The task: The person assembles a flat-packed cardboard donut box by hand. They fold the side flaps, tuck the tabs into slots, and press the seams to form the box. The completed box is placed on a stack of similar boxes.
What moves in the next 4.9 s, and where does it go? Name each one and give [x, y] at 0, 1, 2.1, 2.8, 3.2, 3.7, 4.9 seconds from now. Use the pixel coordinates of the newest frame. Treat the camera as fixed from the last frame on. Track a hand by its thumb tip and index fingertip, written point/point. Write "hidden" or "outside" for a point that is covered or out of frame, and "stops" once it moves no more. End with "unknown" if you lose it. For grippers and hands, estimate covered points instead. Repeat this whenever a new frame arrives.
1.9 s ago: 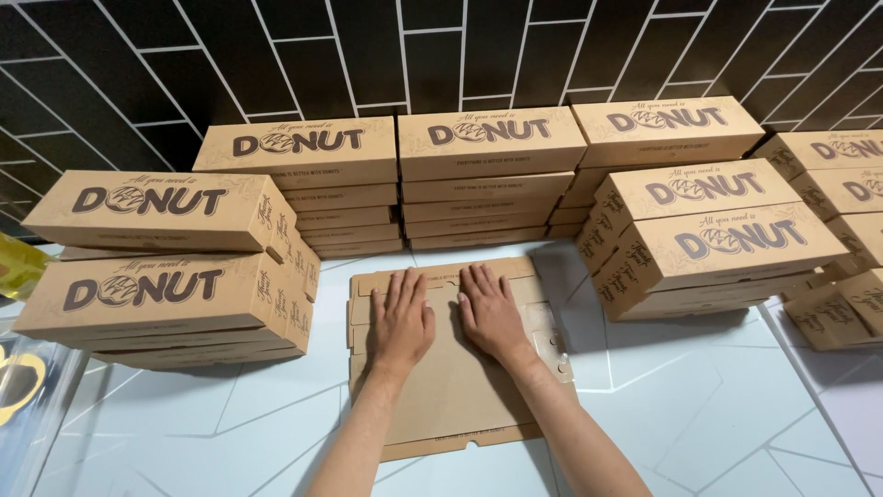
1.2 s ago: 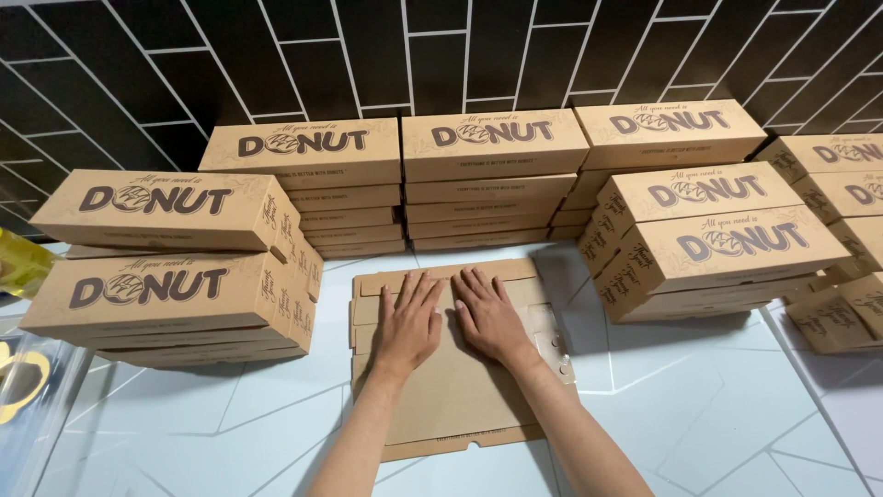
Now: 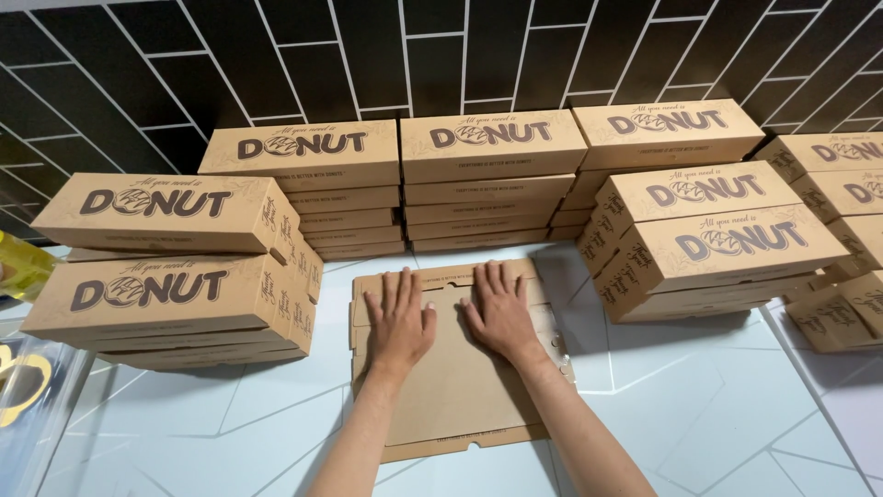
left hand: [430, 306]/[419, 277] [440, 317]/[445, 285] [415, 302]/[398, 275] [405, 307]/[386, 278] [436, 322]/[444, 286] [436, 315]/[440, 284] [433, 306]/[433, 289]
right hand: [462, 299]/[476, 268] [451, 309]/[451, 278] [472, 290]/[497, 265] [480, 283]/[499, 264] [451, 311]/[446, 286] [460, 301]/[466, 272] [457, 302]/[462, 287]

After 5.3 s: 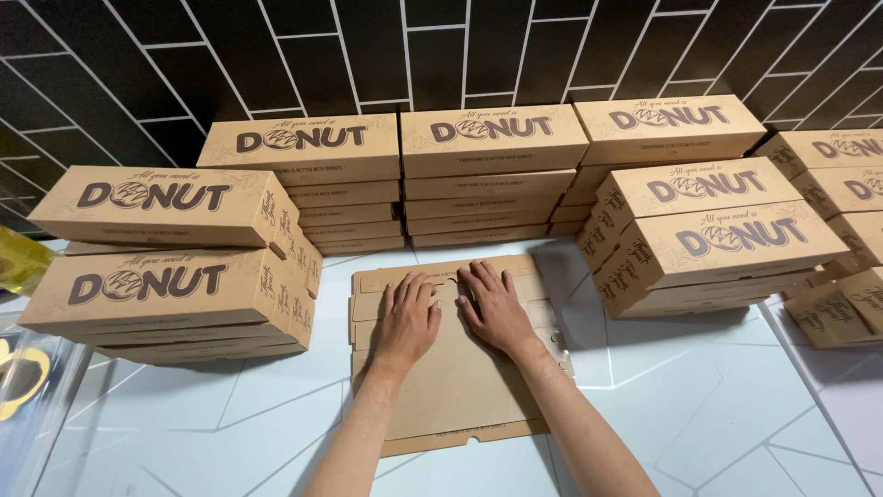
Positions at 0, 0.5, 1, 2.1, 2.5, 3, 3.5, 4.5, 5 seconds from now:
flat brown cardboard donut box blank: [458, 345] [458, 347] [459, 346] [458, 347] [458, 347] [458, 346] [458, 347] [450, 328] [452, 317]
left hand: [439, 304]/[435, 293] [451, 309]/[449, 282] [416, 292]/[392, 272] [448, 308]/[444, 280] [422, 293]/[395, 272] [409, 291]/[389, 271] [435, 301]/[433, 275] [457, 342]/[449, 324] [472, 323]/[473, 307]
right hand: [458, 298]/[460, 274] [451, 310]/[449, 278] [476, 282]/[498, 259] [452, 301]/[455, 273] [467, 289]/[487, 258] [479, 278]/[503, 258] [459, 294]/[463, 268] [504, 292]/[488, 268] [516, 328]/[476, 296]

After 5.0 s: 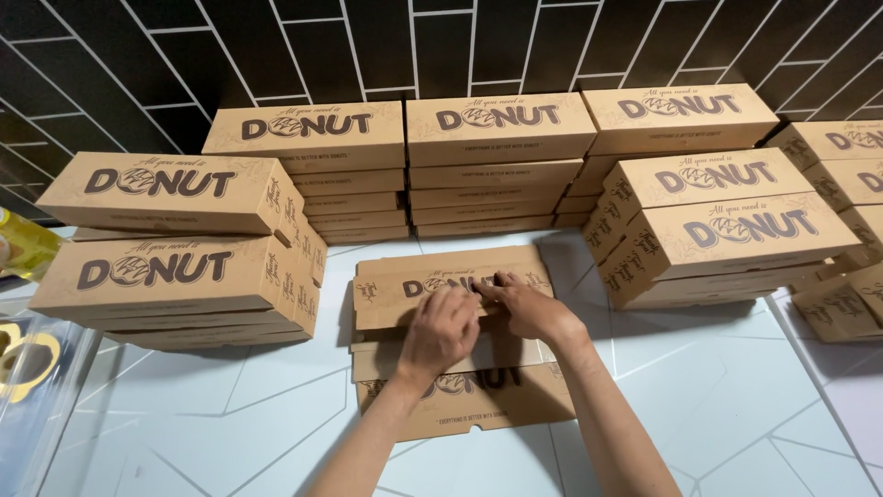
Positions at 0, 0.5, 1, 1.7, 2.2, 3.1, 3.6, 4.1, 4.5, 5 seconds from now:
left hand: [475, 317]/[476, 302] [439, 301]/[429, 269] [418, 291]/[395, 268] [432, 298]/[421, 268] [414, 291]/[402, 266] [443, 305]/[436, 274] [430, 294]/[412, 269] [418, 290]/[397, 268] [440, 297]/[437, 274] [453, 309]/[448, 280]
right hand: [520, 323]/[479, 290] [444, 307]/[452, 271] [478, 279]/[501, 255] [481, 283]/[498, 257] [461, 297]/[457, 265] [454, 298]/[456, 270] [473, 296]/[478, 258] [481, 281]/[499, 258] [458, 295]/[457, 269] [451, 311]/[446, 276]

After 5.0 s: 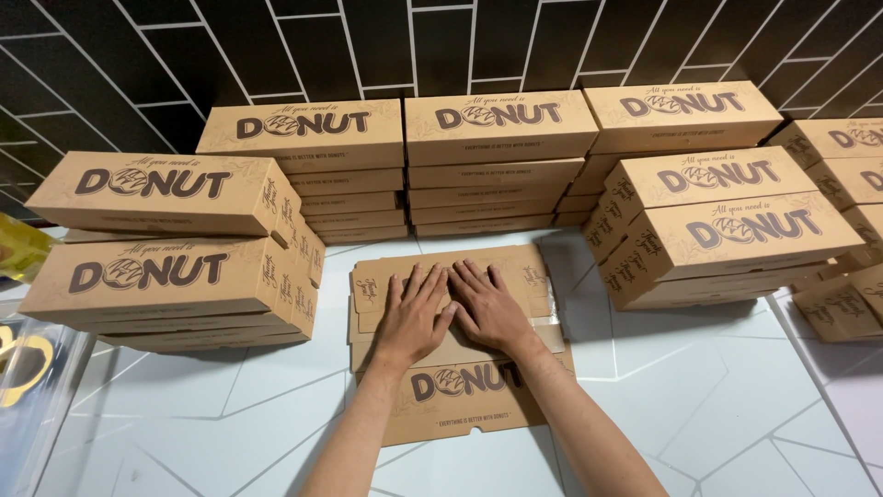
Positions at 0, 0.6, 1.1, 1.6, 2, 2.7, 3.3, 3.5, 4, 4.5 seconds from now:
left hand: [454, 305]/[448, 276] [458, 305]/[448, 276] [435, 292]/[417, 266] [422, 288]/[403, 265] [450, 301]/[445, 274] [430, 292]/[416, 268] [433, 290]/[420, 267] [422, 287]/[394, 266] [421, 286]/[399, 266] [443, 295]/[435, 272]
right hand: [451, 308]/[446, 272] [452, 306]/[447, 272] [458, 293]/[466, 261] [474, 278]/[491, 253] [458, 294]/[454, 268] [470, 282]/[478, 258] [475, 279]/[485, 254] [478, 278]/[506, 254] [480, 277]/[496, 254] [457, 294]/[456, 265]

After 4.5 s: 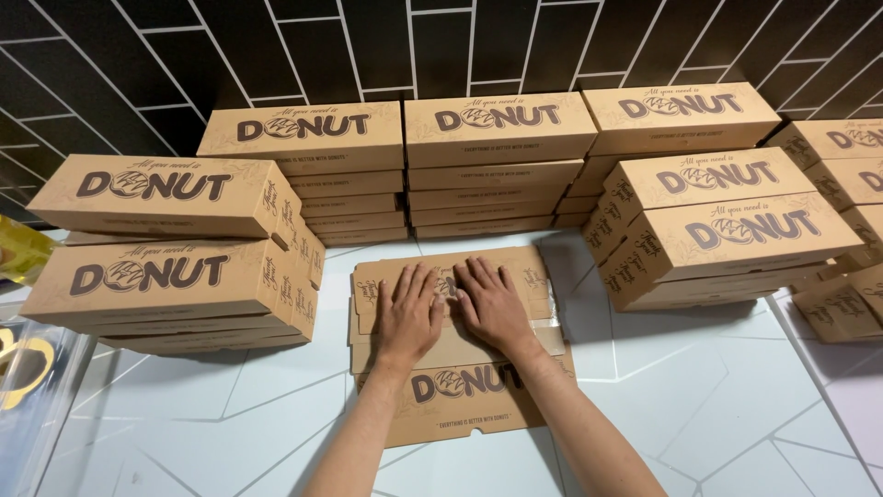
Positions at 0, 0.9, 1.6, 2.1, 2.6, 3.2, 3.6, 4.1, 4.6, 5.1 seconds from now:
flat brown cardboard donut box blank: [455, 308] [455, 308] [455, 309] [455, 308] [454, 306] [454, 301] [455, 297] [455, 293] [449, 290] [446, 279]
left hand: [443, 297]/[434, 274] [423, 290]/[400, 268] [434, 294]/[414, 270] [429, 291]/[416, 268] [482, 349]/[474, 339] [475, 352]/[474, 326] [476, 341]/[469, 317] [462, 345]/[460, 318] [469, 317]/[456, 313] [439, 286]/[419, 255]
right hand: [457, 296]/[455, 267] [470, 282]/[491, 257] [461, 288]/[473, 258] [456, 299]/[472, 259] [470, 306]/[472, 255] [500, 258]/[495, 238] [491, 269]/[489, 248] [488, 273]/[484, 258] [494, 313]/[488, 307] [494, 299]/[489, 292]

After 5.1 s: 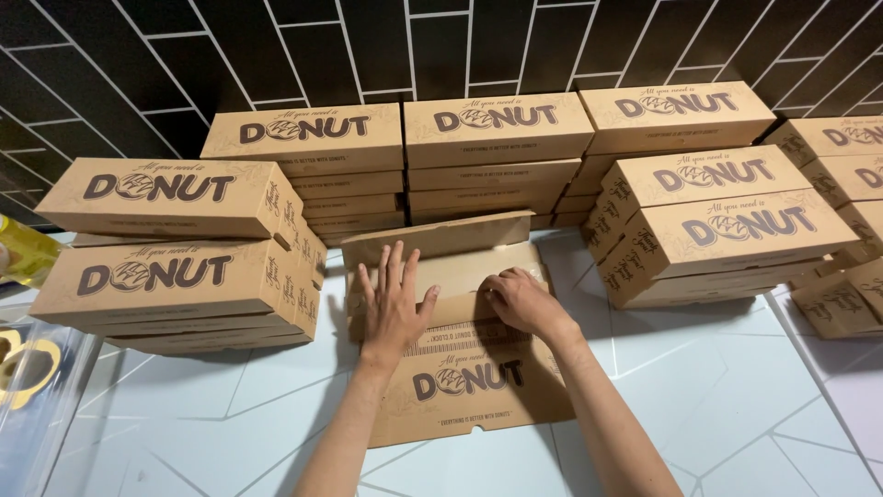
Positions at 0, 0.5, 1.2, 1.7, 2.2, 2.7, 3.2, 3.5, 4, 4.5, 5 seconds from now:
flat brown cardboard donut box blank: [444, 279] [448, 278] [449, 283] [448, 286] [450, 283] [455, 290] [452, 306] [452, 283] [450, 269] [451, 267] [463, 268]
left hand: [437, 285]/[417, 255] [445, 302]/[415, 272] [459, 342]/[443, 308] [459, 354]/[449, 317] [396, 269]/[388, 234] [369, 279]/[343, 244] [346, 277]/[348, 271] [358, 251]/[352, 237] [456, 334]/[446, 300] [436, 326]/[424, 289] [451, 338]/[436, 293]
right hand: [493, 298]/[487, 291] [495, 313]/[488, 283] [460, 333]/[457, 312] [457, 334]/[458, 306] [456, 339]/[458, 315] [454, 354]/[457, 327] [458, 369]/[459, 341] [458, 332]/[458, 306] [457, 315]/[455, 287] [470, 311]/[502, 276] [480, 323]/[513, 288]

